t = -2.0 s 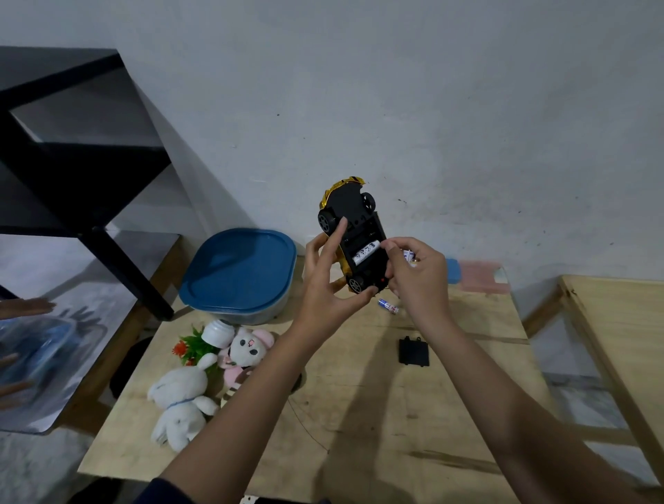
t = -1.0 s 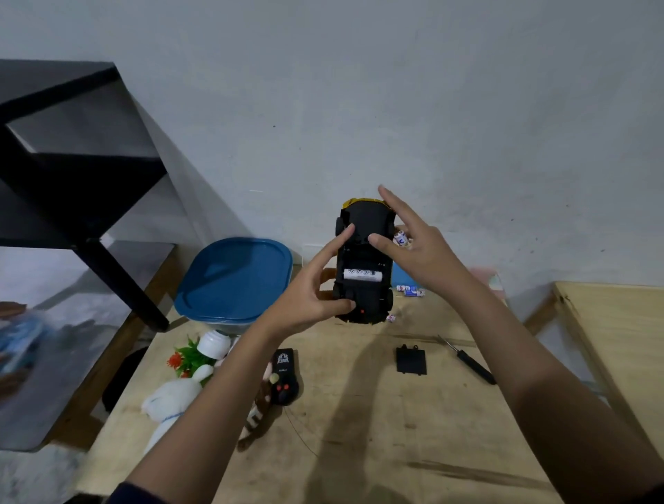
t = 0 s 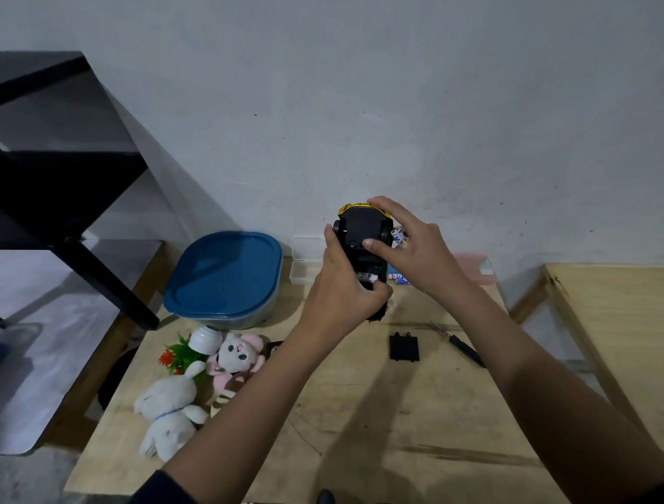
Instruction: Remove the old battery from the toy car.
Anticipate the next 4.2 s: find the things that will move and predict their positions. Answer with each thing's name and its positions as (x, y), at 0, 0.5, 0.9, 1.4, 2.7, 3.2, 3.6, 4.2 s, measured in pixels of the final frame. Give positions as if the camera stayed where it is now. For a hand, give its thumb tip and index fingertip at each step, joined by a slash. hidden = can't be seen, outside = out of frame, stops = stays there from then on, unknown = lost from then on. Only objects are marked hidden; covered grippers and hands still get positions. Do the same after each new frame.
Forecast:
yellow toy car: (364, 257) (364, 266) (364, 268) (363, 269) (365, 273) (367, 277) (375, 297) (353, 289)
white battery: (366, 277) (371, 287) (371, 288) (369, 290) (374, 293) (371, 295) (373, 300) (356, 294)
bunch of white batteries: (398, 236) (399, 245) (398, 247) (394, 249) (399, 252) (401, 253) (409, 264) (407, 268)
left hand: (382, 280)/(343, 221) (382, 291)/(343, 231) (384, 290)/(343, 228) (377, 291)/(335, 230) (381, 295)/(346, 240) (383, 295)/(353, 247) (393, 303)/(357, 249) (369, 320)/(326, 247)
right hand: (366, 239)/(368, 200) (367, 248)/(366, 209) (365, 250)/(364, 212) (361, 252)/(364, 214) (363, 255)/(367, 217) (364, 258)/(369, 223) (378, 267)/(381, 244) (376, 269)/(377, 237)

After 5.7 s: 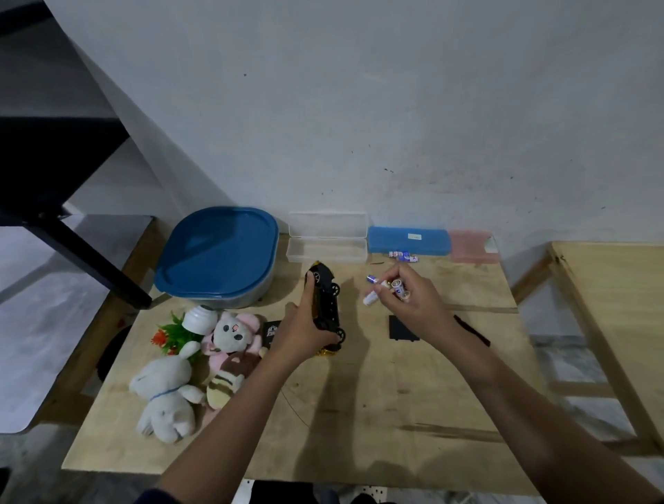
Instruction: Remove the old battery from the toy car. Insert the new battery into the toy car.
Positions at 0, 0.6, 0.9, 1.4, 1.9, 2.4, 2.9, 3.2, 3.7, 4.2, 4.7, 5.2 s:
yellow toy car: (326, 307) (339, 317) (345, 321) (327, 317) stops
white battery: (373, 295) (401, 324) (407, 313) (448, 281) hidden hidden hidden hidden hidden hidden hidden hidden
bunch of white batteries: (398, 288) (409, 309) (413, 299) (453, 273) (484, 278) (484, 271) (486, 269) (486, 270) (461, 256) (468, 241) stops
pink plastic case: (473, 246) (473, 246) (473, 246) (473, 246) (473, 246) (476, 241) (479, 238) (481, 234) (483, 229) (481, 234) (479, 234) (478, 229)
left hand: (343, 335)/(309, 269) (361, 337)/(328, 298) (365, 326)/(335, 295) (393, 263)/(381, 245) (458, 254)/(457, 231) (464, 250)/(471, 227) (469, 246)/(472, 226) (467, 243)/(470, 229) (469, 217)/(474, 219) (468, 238)/(477, 230) (476, 253)/(479, 238) (474, 251)/(476, 233)
right hand: (374, 285)/(379, 288) (389, 303)/(395, 308) (395, 293)/(398, 300) (445, 264)/(443, 269) (473, 255)/(471, 259) (472, 251)/(473, 253) (472, 246)/(476, 249) (473, 246)/(477, 247) (457, 247)/(457, 240) (501, 236)/(508, 230) (482, 247)/(482, 238) (481, 245)/(480, 235)

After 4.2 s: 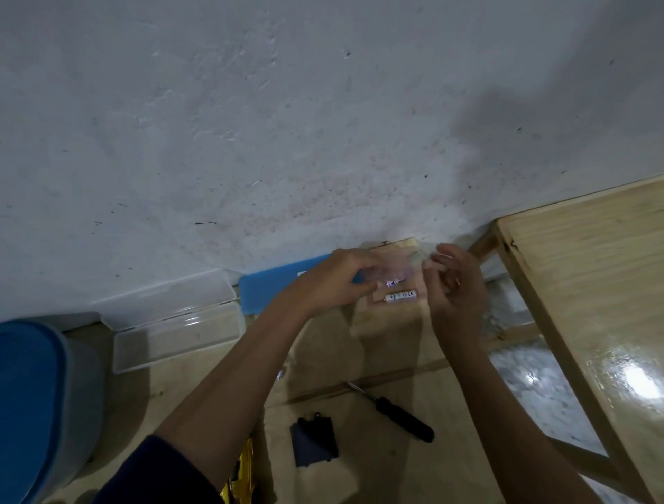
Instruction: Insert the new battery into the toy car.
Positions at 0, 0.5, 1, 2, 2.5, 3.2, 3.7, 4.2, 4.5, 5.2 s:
yellow toy car: (241, 470) (241, 470) (241, 470) (210, 461) (160, 411) outside (15, 474) (89, 399) (77, 387) (148, 370)
blue and white battery: (262, 368) (262, 368) (262, 368) (260, 367) (230, 337) (88, 352) (108, 330) (161, 296) (133, 318) (162, 343)
pink plastic case: (395, 276) (395, 263) stops
left hand: (380, 281)/(392, 259) (397, 290)/(398, 259) (394, 285)/(393, 251) (266, 449)/(190, 421) (202, 395)/(181, 346) (98, 419)/outside (136, 428)/outside (196, 415)/(40, 249) (178, 405)/(34, 291) (196, 405)/(111, 320)
right hand: (427, 265)/(435, 251) (405, 276)/(404, 257) (403, 272)/(400, 248) (255, 376)/(251, 362) (222, 338)/(220, 332) (111, 347)/(103, 328) (150, 325)/(130, 300) (199, 289)/(188, 279) (170, 314)/(152, 297) (313, 326)/(308, 309)

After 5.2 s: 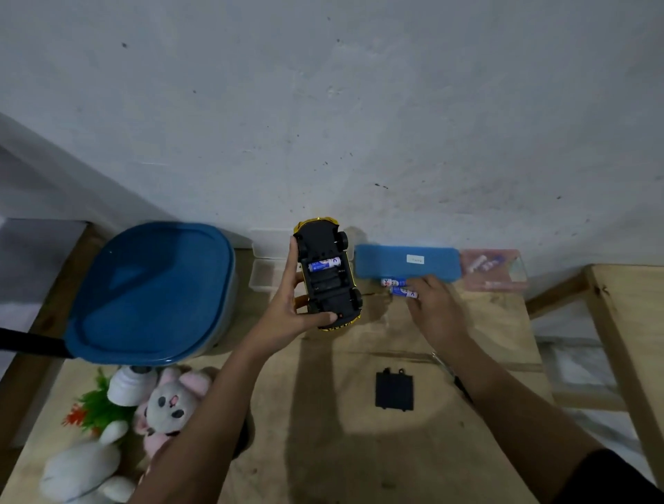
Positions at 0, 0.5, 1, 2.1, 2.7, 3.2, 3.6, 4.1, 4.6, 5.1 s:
yellow toy car: (327, 273) (347, 265) (379, 262) (356, 266) (338, 268) (332, 278) (331, 262) (360, 236) (361, 230) (348, 270)
blue and white battery: (325, 264) (345, 255) hidden (356, 255) (339, 259) (332, 270) (330, 253) (359, 225) (360, 217) (344, 251)
blue and white battery: (404, 292) (403, 271) (379, 269) (353, 267) (339, 270) (333, 279) (332, 263) (363, 239) (361, 239) (349, 294)
blue and white battery: (392, 282) (392, 282) (392, 282) (392, 282) (392, 282) (387, 285) (396, 269) (367, 251) (362, 252) (352, 286)
left hand: (336, 317)/(295, 236) (356, 306)/(314, 225) (389, 314)/(347, 211) (358, 317)/(334, 219) (347, 310)/(315, 229) (338, 318)/(306, 244) (342, 302)/(304, 230) (369, 287)/(321, 196) (363, 297)/(315, 168) (357, 351)/(280, 179)
right hand: (412, 302)/(410, 287) (407, 278)/(405, 276) (377, 270)/(368, 254) (355, 268)/(348, 259) (395, 265)/(390, 257) (398, 295)/(390, 283) (394, 263)/(395, 256) (378, 247)/(386, 231) (380, 246)/(385, 226) (386, 273)/(383, 221)

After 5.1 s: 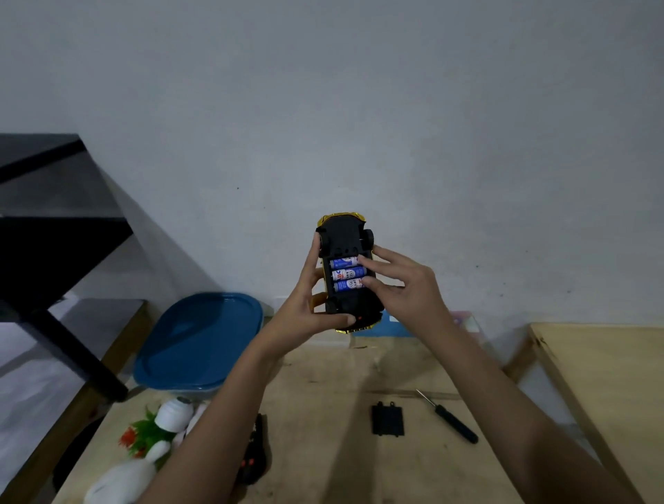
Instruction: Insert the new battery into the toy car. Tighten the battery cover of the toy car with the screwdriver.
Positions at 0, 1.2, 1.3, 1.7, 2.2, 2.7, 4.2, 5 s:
yellow toy car: (348, 271) (309, 370) (308, 370) (325, 368) (336, 355) (342, 341) (364, 340) (347, 338)
blue and white battery: (345, 262) (308, 362) (308, 361) (323, 358) hidden hidden hidden hidden
blue and white battery: (349, 273) (310, 373) (309, 372) (324, 368) hidden hidden hidden hidden
blue and white battery: (350, 284) (311, 383) (311, 382) (325, 380) hidden hidden hidden hidden
black battery cover: (387, 420) (389, 418) (389, 419) (368, 346) (337, 352) (341, 340) (365, 341) (349, 339)
black-handled screwdriver: (450, 419) (450, 419) (450, 419) (450, 419) (450, 419) hidden (453, 392) (399, 316)
left hand: (354, 316)/(319, 232) (309, 415)/(284, 339) (310, 414)/(284, 337) (326, 417)/(302, 335) (338, 400)/(311, 314) (348, 367)/(316, 297) (360, 338)/(345, 300) (345, 335)/(328, 296)
right hand: (365, 277)/(362, 252) (392, 429)/(398, 409) (398, 422)/(399, 410) (382, 338)/(383, 333) (351, 338)/(352, 337) (353, 336)/(354, 315) (451, 395)/(459, 398) (398, 312)/(402, 312)

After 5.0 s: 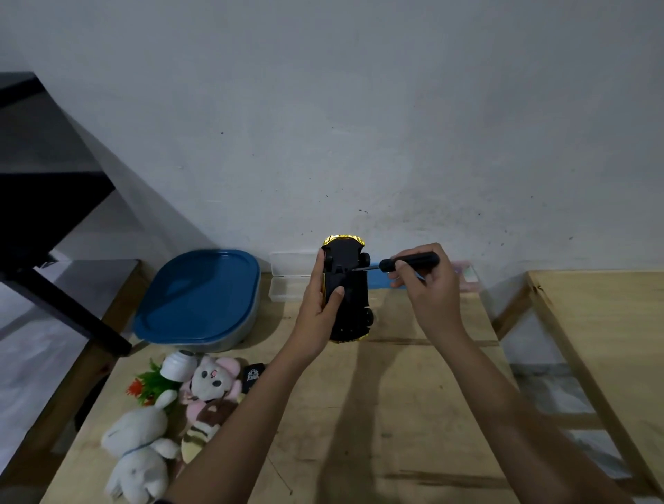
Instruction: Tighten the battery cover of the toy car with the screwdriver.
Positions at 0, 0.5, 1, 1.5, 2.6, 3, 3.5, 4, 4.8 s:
yellow toy car: (345, 288) (345, 293) (335, 288) (327, 284) (328, 279) (328, 279) (329, 281) (334, 274) (345, 268)
black battery cover: (348, 288) (347, 293) (336, 288) (328, 288) (330, 281) (329, 281) (330, 283) (335, 276) (346, 269)
black-handled screwdriver: (399, 263) (401, 268) (386, 275) (379, 272) (385, 268) (382, 270) (383, 268) (391, 264) (402, 253)
left hand: (343, 284)/(324, 246) (345, 288)/(324, 248) (335, 284)/(316, 242) (324, 282)/(306, 239) (327, 276)/(302, 232) (326, 276)/(305, 232) (328, 278)/(306, 233) (333, 270)/(313, 223) (342, 264)/(324, 219)
right hand: (398, 259)/(403, 258) (400, 264)/(417, 256) (386, 262)/(391, 263) (375, 258)/(388, 250) (389, 260)/(400, 261) (380, 255)/(396, 260) (386, 259)/(397, 255) (394, 240)/(406, 248) (398, 242)/(416, 236)

